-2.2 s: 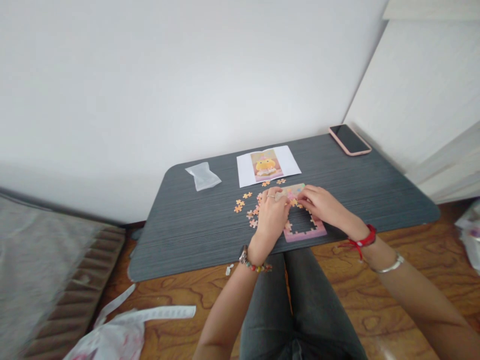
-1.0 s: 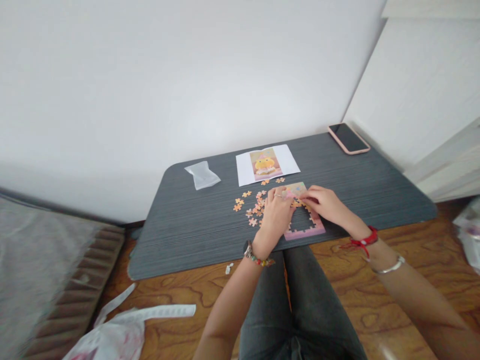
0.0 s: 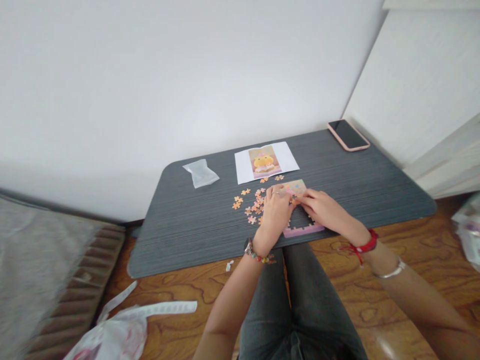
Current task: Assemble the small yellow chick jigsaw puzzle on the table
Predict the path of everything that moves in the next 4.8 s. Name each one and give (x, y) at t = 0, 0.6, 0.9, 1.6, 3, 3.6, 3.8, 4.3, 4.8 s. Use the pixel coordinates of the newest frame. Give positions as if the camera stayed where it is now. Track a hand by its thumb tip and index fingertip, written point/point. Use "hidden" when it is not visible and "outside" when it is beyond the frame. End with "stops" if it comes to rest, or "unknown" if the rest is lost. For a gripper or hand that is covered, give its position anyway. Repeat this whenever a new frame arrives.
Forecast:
yellow jigsaw piece: (239, 199) (239, 199) (239, 199) (239, 199) (239, 199) (239, 199) (239, 199) (241, 200) (272, 200)
orange jigsaw piece: (264, 179) (264, 179) (264, 179) (264, 179) (276, 180) stops
left hand: (294, 203)/(292, 201) (285, 210)/(286, 206) (253, 211)/(255, 207) (229, 216)/(231, 211) (230, 220)/(231, 216) (229, 201)/(236, 198) (235, 198)/(241, 196) (238, 198)/(241, 198) (269, 202)/(268, 201)
right hand: (303, 205)/(295, 205) (304, 202)/(296, 201) (311, 190)/(303, 193) (309, 175)/(304, 179) (278, 181)/(277, 183) (273, 192)/(272, 195) (278, 194)/(275, 197) (287, 197)/(286, 201) (302, 198)/(295, 194)

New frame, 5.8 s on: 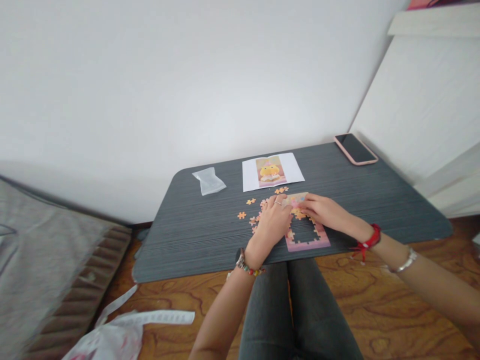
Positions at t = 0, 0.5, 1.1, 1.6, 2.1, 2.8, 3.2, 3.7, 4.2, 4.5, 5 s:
left hand: (291, 215)/(292, 211) (295, 215)/(297, 211) (237, 241)/(242, 236) (237, 234)/(241, 228) (251, 233)/(261, 221) (248, 227)/(255, 218) (241, 234)/(249, 223) (240, 239)/(249, 227) (249, 244)/(259, 233) (243, 233)/(251, 223) (238, 232)/(244, 223)
right hand: (303, 210)/(299, 211) (312, 214)/(299, 210) (307, 260)/(297, 259) (276, 245)/(273, 247) (317, 245)/(312, 245) (269, 214)/(269, 214) (275, 208)/(271, 204) (275, 212)/(266, 206) (272, 237)/(265, 234) (296, 202)/(287, 200) (282, 191)/(280, 193)

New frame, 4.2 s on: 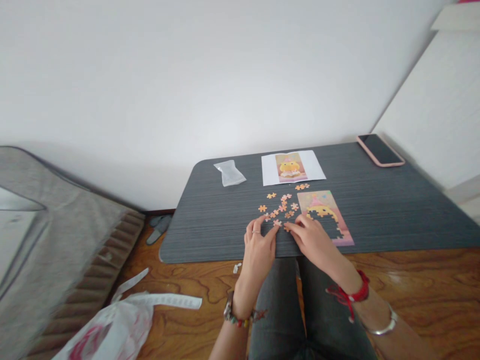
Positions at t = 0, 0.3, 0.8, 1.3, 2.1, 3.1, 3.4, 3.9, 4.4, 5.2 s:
yellow jigsaw piece: (271, 195) (271, 195) (271, 195) (271, 195) (288, 197) (313, 209) stops
left hand: (270, 235)/(279, 226) (265, 224)/(272, 215) (258, 223)/(264, 215) (264, 201)/(265, 197) (287, 199)/(288, 202) (305, 211)/(306, 213) (305, 211)/(307, 212) (307, 218)/(310, 215) (305, 214)/(308, 213) (263, 230)/(266, 226)
right hand: (293, 230)/(284, 227) (317, 198)/(307, 196) (301, 187)/(298, 189) (293, 190)/(293, 191) (320, 206)/(312, 203) (321, 218)/(312, 218) (320, 219)/(311, 217) (318, 218)/(311, 218) (328, 213)/(316, 209) (355, 220)/(347, 214)

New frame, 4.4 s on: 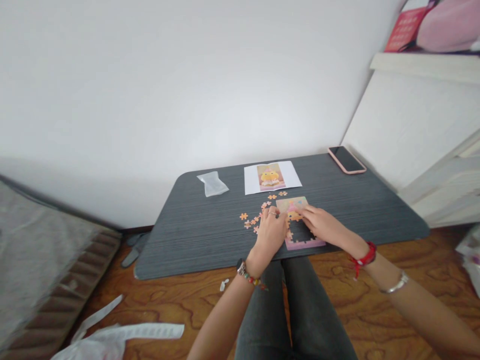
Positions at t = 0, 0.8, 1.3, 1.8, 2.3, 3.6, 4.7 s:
yellow-orange jigsaw piece: (267, 231) (267, 231) (267, 231) (268, 234) (292, 222) stops
left hand: (284, 219)/(287, 218) (244, 236)/(247, 232) (261, 234)/(265, 231) (261, 236)/(264, 235) (283, 231)/(285, 227) (288, 230)/(290, 223) (256, 226)/(257, 220)
right hand: (304, 217)/(294, 214) (327, 221)/(321, 217) (285, 237)/(281, 236) (273, 233)/(274, 236) (295, 221)/(294, 222) (296, 224)/(294, 226) (326, 215)/(321, 215)

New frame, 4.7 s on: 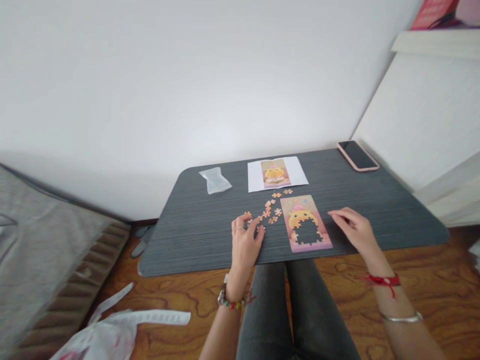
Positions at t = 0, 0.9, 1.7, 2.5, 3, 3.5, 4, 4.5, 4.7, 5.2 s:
yellow-orange jigsaw piece: (288, 191) (288, 191) hidden (303, 220) stops
left hand: (259, 227)/(261, 220) (258, 226)/(260, 220) (256, 226)/(259, 221) (262, 225)/(266, 220) (294, 232)/(300, 225) (297, 233)/(303, 223) (297, 233)/(302, 224) (298, 232)/(302, 223) (295, 230)/(301, 222) (252, 224)/(255, 218)
right hand: (334, 217)/(328, 217) (326, 212)/(321, 213) (279, 195)/(281, 196) (305, 223)/(307, 223) (303, 223)/(305, 222) (304, 222)/(306, 223) (306, 222)/(307, 222) (310, 223)/(305, 225) (317, 222)/(312, 223) (334, 216)/(327, 216)

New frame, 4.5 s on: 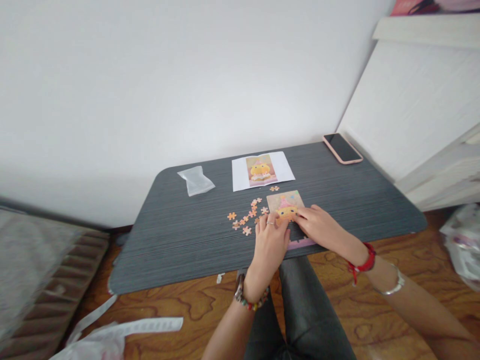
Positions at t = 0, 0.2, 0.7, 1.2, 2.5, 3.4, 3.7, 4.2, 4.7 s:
yellow-orange jigsaw piece: (232, 215) (232, 215) (232, 215) (233, 217) (296, 227) (293, 218) (290, 220) (295, 214) (296, 213)
left hand: (286, 230)/(290, 221) (283, 229)/(288, 220) (237, 227)/(240, 220) (226, 227)/(229, 218) (285, 221)/(286, 223) (289, 229)/(291, 225) (286, 225)/(288, 220) (285, 222)/(289, 214) (291, 223)/(292, 216)
right hand: (298, 221)/(293, 222) (304, 219)/(299, 220) (321, 212)/(314, 212) (321, 212)/(315, 212) (302, 223)/(297, 221) (310, 224)/(310, 230) (298, 222)/(294, 217) (299, 216)/(297, 221) (306, 216)/(302, 210)

